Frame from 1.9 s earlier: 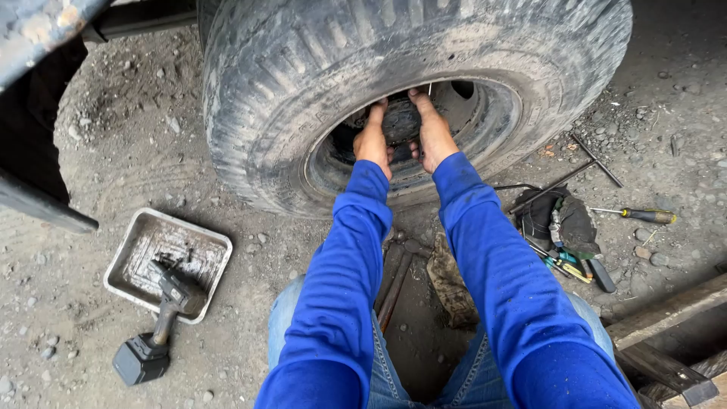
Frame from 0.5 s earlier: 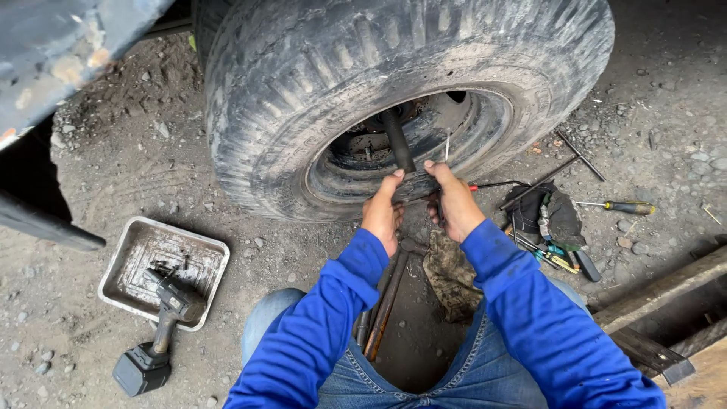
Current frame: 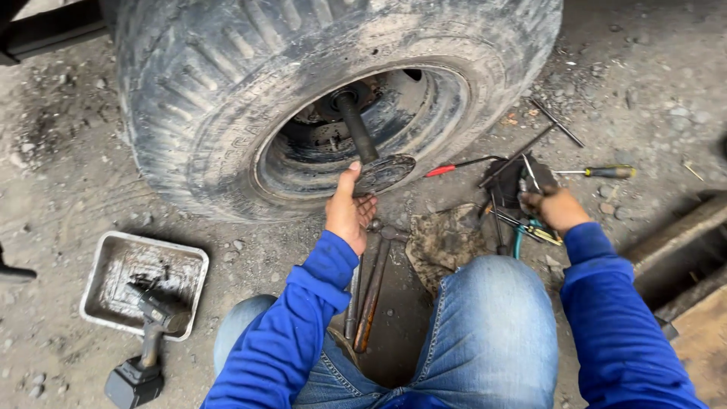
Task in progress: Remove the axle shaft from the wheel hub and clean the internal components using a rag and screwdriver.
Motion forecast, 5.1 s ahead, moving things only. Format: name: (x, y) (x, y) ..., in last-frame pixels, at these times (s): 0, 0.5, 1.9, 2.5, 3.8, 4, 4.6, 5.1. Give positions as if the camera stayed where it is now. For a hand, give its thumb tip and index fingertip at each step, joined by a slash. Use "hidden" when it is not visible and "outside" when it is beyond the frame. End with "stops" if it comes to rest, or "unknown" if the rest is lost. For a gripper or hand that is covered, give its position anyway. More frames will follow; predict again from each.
steel axle shaft with round flange: (359, 132) (361, 134) (387, 195) (403, 214) (483, 292) (501, 316) outside outside
flat screwdriver with dark red handle: (534, 182) (530, 207) stops
left hand: (360, 162)/(354, 184) (364, 160)/(353, 182) (347, 116)/(353, 129) (364, 126)/(366, 132) (457, 247)/(458, 252) (473, 267)/(474, 270) (709, 383)/(653, 396) outside
right hand: (522, 197)/(529, 199) (386, 160)/(420, 155) (450, 270)/(441, 279) (473, 328)/(474, 311) outside outside outside outside

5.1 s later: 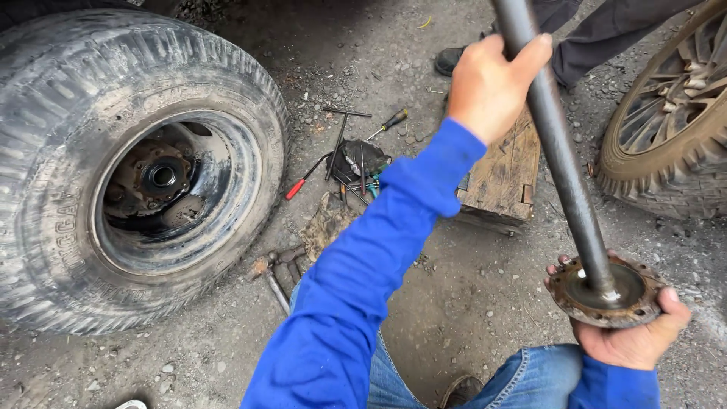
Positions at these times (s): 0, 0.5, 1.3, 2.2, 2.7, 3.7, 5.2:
dirty beige rag: (327, 225) (327, 225) (327, 225) (330, 240) (334, 201) (342, 228) (294, 220)
left hand: (545, 38)/(513, 81) (575, 25)/(544, 31) (333, 97)/(306, 84) (309, 217)/(295, 204) (337, 193)/(330, 189) (345, 201)/(340, 208) (298, 200)/(297, 197)
right hand: (667, 290)/(611, 256) (614, 255)/(572, 231) (440, 143)/(428, 140) (353, 239)/(362, 233) (333, 187)/(332, 194) (400, 178)/(394, 193) (575, 275)/(624, 270)

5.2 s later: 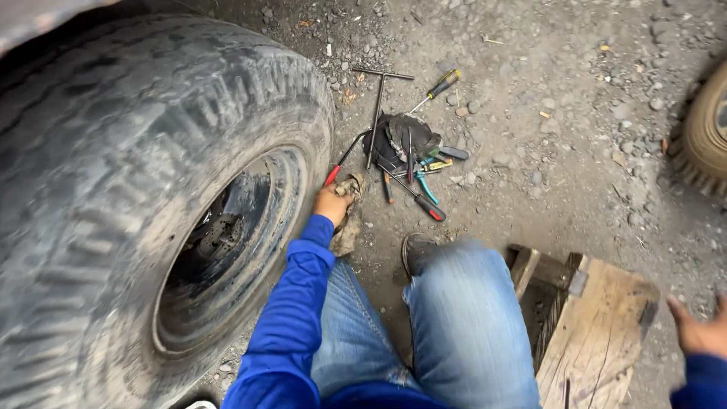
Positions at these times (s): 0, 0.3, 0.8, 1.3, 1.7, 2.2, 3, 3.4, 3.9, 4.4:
dirty beige rag: (346, 218) (346, 224) (284, 317) (327, 356) (297, 354) (304, 355) (321, 306) (316, 158) (312, 157) (353, 183)
wooden box stool: (585, 329) (558, 309) hidden hidden hidden hidden hidden hidden hidden hidden
large truck wheel with worn grey tire: (182, 222) (182, 222) (182, 222) (182, 222) (182, 222) (182, 222) (182, 222) (197, 204) (197, 208) (203, 179)
left hand: (351, 197)/(347, 190) (353, 213)/(353, 208) (276, 295)/(261, 292) (259, 303)/(259, 292) (254, 328)/(257, 319) (275, 322)/(271, 320) (181, 366)/outside (164, 352)/(135, 397) (149, 353)/outside (103, 350)/outside
right hand: (669, 297)/(721, 293) (578, 259)/(588, 270) (555, 204)/(550, 202) (280, 365)/(255, 321) (274, 371)/(230, 331) (293, 365)/(243, 319) (299, 303)/(283, 280) (300, 103)/(310, 73) (313, 99)/(308, 71) (338, 153)/(351, 135)

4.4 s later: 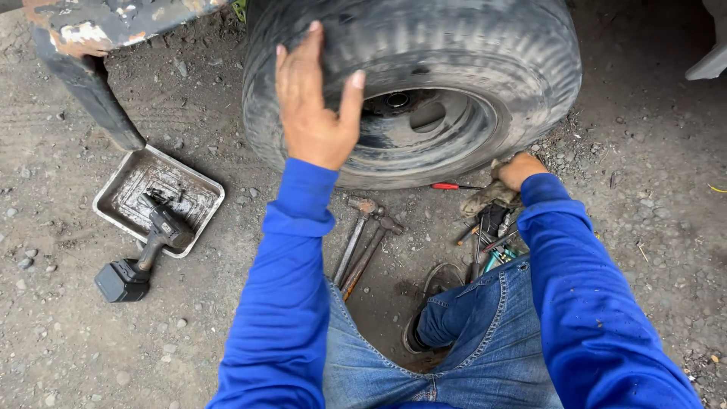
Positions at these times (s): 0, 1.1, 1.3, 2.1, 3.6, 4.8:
dirty beige rag: (488, 193) (370, 205) (377, 248) (361, 232) (379, 173) (369, 171)
left hand: (359, 75)/(315, 29) (368, 237)/(345, 219) (353, 220)/(342, 219) (318, 217)/(317, 218) (333, 224)/(324, 218) (330, 224)/(321, 217)
right hand: (491, 174)/(508, 177) (378, 177)/(369, 170) (378, 206)/(375, 180) (358, 163)/(348, 157) (397, 115)/(402, 106) (387, 131)/(413, 110)

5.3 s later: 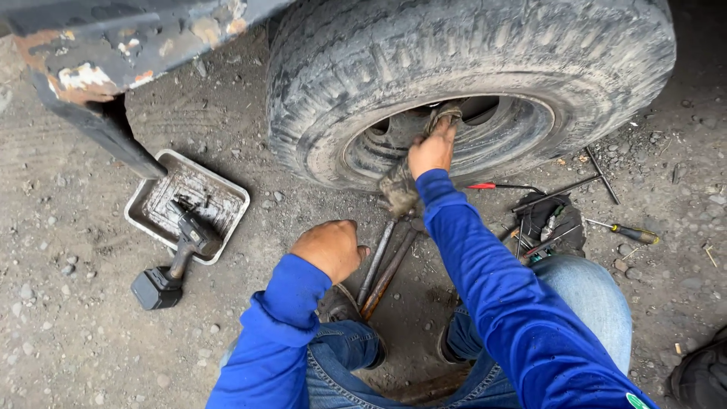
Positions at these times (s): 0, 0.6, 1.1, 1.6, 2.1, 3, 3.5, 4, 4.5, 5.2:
dirty beige rag: (402, 184) (401, 194) (410, 186) (401, 178) (403, 172) (410, 158) (423, 150) (436, 177) (425, 177) (420, 173)
right hand: (420, 140)/(446, 117) (403, 150)/(413, 122) (410, 141)/(411, 120) (404, 137)/(417, 110) (408, 131)/(416, 103) (420, 138)/(417, 136) (428, 138)/(430, 140) (446, 148)/(447, 145) (439, 142)/(446, 122) (441, 140)/(446, 122)

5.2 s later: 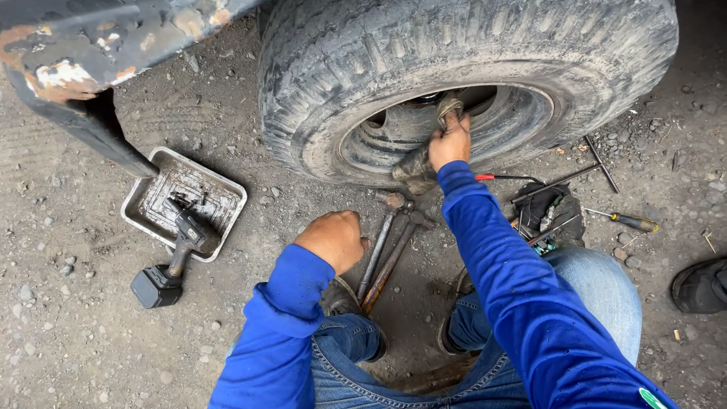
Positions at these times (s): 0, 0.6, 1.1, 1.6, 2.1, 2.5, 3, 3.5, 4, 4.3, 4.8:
flat screwdriver with dark red handle: (551, 231) (551, 231) (551, 231) (551, 231) (551, 231) (551, 231) (551, 231) (549, 229) (597, 236) (534, 218) (433, 222)
dirty beige rag: (418, 165) (412, 159) (419, 166) (412, 164) (356, 240) (340, 257) (345, 218) (326, 249) (352, 230) (423, 226) (411, 220)
left hand: (365, 237)/(352, 231) (369, 238)/(356, 231) (365, 241)/(352, 231) (361, 240)/(349, 228) (369, 204)/(355, 170) (330, 209)/(333, 209) (324, 212)/(319, 209) (316, 244)/(298, 237) (343, 233)/(317, 224) (403, 221)/(395, 197) (407, 229)/(400, 212)
right hand: (439, 131)/(444, 112) (432, 122)/(433, 94) (442, 127)/(445, 110) (434, 114)/(433, 105) (365, 192)/(366, 173) (362, 285)/(357, 221) (487, 238)/(473, 196) (540, 229)/(552, 229) (589, 245)/(581, 241) (559, 251)/(541, 215) (441, 236)/(432, 229)

